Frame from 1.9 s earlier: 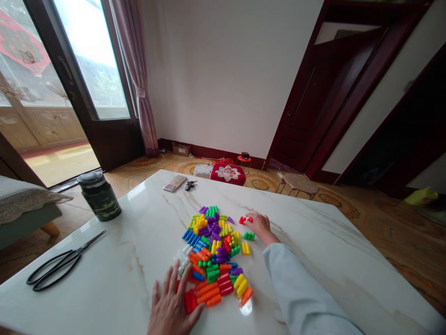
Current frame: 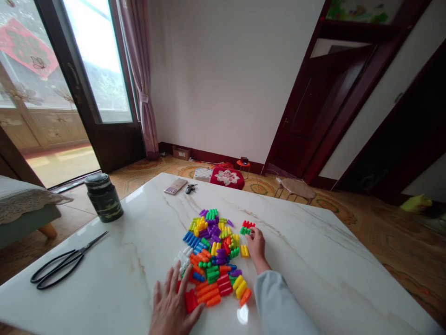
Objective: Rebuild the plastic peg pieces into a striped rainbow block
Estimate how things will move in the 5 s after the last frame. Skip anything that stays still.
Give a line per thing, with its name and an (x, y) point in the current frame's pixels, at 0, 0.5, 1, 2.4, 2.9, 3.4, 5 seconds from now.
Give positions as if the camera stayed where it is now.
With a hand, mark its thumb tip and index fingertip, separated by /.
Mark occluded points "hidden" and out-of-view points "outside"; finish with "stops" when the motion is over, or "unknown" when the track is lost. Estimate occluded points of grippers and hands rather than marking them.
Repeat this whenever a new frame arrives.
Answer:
green peg block: (235, 252) (235, 252) (235, 252) (241, 250) (261, 242) (256, 231) (255, 229)
right hand: (249, 235)/(248, 230) (245, 239)/(242, 233) (244, 238)/(243, 233) (236, 251)/(236, 245) (264, 243)/(262, 239) (260, 232)/(259, 226) unknown

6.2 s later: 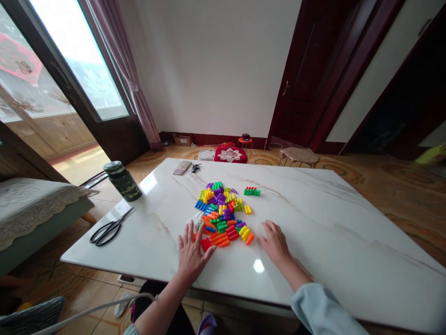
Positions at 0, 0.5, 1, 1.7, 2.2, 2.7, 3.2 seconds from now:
green peg block: (217, 187) (217, 187) (216, 185) (265, 229) (269, 228) (261, 208) (249, 196)
left hand: (212, 244)/(203, 224) (219, 187)/(214, 182) (218, 188)/(219, 186) (262, 226)/(262, 227) (226, 243)/(229, 221) (225, 244)/(226, 221) (224, 242)/(225, 220)
right hand: (260, 232)/(258, 224) (262, 235)/(261, 225) (262, 235)/(261, 225) (264, 232)/(263, 226) (271, 231)/(270, 228) (264, 211)/(262, 207) (256, 199)/(255, 199)

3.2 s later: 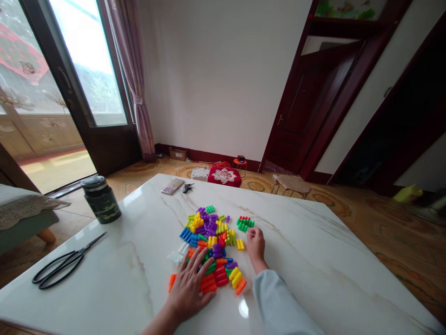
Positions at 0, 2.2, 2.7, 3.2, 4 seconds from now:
right hand: (249, 232)/(248, 231) (258, 268)/(261, 251) (257, 267)/(265, 252) (259, 269)/(262, 253) (256, 268)/(259, 251)

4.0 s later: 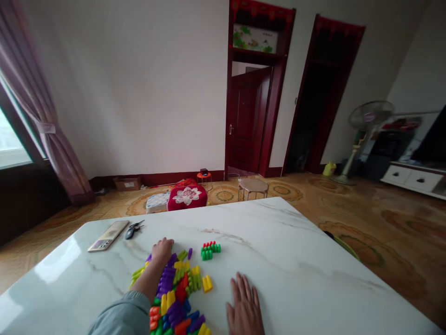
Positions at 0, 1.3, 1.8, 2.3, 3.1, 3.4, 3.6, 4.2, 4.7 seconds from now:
green peg block: (167, 245) outside (225, 320) (235, 285) (217, 253) stops
left hand: (168, 249)/(174, 245) outside outside outside outside outside outside outside (160, 334)/(158, 303)

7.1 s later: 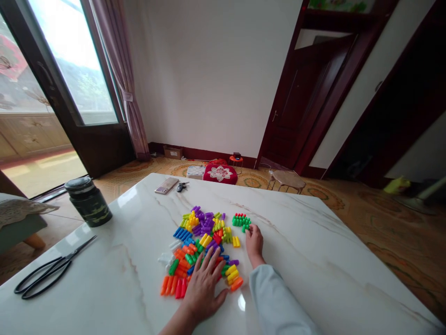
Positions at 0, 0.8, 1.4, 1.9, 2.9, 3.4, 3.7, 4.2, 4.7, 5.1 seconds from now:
green peg block: hidden hidden hidden (194, 257) (229, 256) (252, 254) (252, 254) (238, 230) (237, 227) (237, 226)
left hand: (223, 289)/(227, 262) (222, 289)/(227, 262) (227, 290)/(227, 261) (194, 265)/(202, 254) (226, 253)/(232, 244) (231, 279)/(232, 253) (216, 295)/(219, 261) stops
right hand: (249, 228)/(249, 227) (241, 234)/(239, 229) (245, 258)/(241, 248) (244, 259)/(239, 254) (240, 264)/(240, 248) (253, 258)/(252, 254) (255, 254)/(253, 253) (244, 232)/(243, 231) (238, 234)/(233, 232) (235, 236)/(232, 230)

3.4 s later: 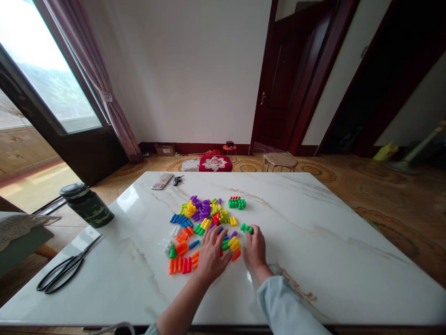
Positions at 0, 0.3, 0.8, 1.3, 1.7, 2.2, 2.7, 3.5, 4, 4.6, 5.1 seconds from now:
green peg block: (247, 228) (247, 228) (234, 211) (232, 208) stops
green peg block: (199, 230) (199, 230) (199, 230) (199, 230) (199, 230) (199, 230) (199, 230) (199, 230) (197, 228) (217, 215) hidden
left hand: (230, 250)/(228, 229) (219, 265)/(218, 237) (220, 264)/(218, 236) (219, 264)/(218, 236) (220, 264)/(218, 236) (220, 263)/(218, 236) (220, 263)/(218, 236) (221, 264)/(216, 239) (219, 263)/(217, 241) (220, 264)/(217, 237) (220, 263)/(218, 235)
right hand: (249, 231)/(247, 228) (250, 228)/(249, 228) (239, 211)/(239, 210) (234, 214)/(230, 213) (231, 215)/(228, 211) (240, 212)/(236, 212) (238, 212)/(236, 209) (204, 227)/(199, 229) (200, 227)/(194, 224) (217, 220)/(217, 209) unknown

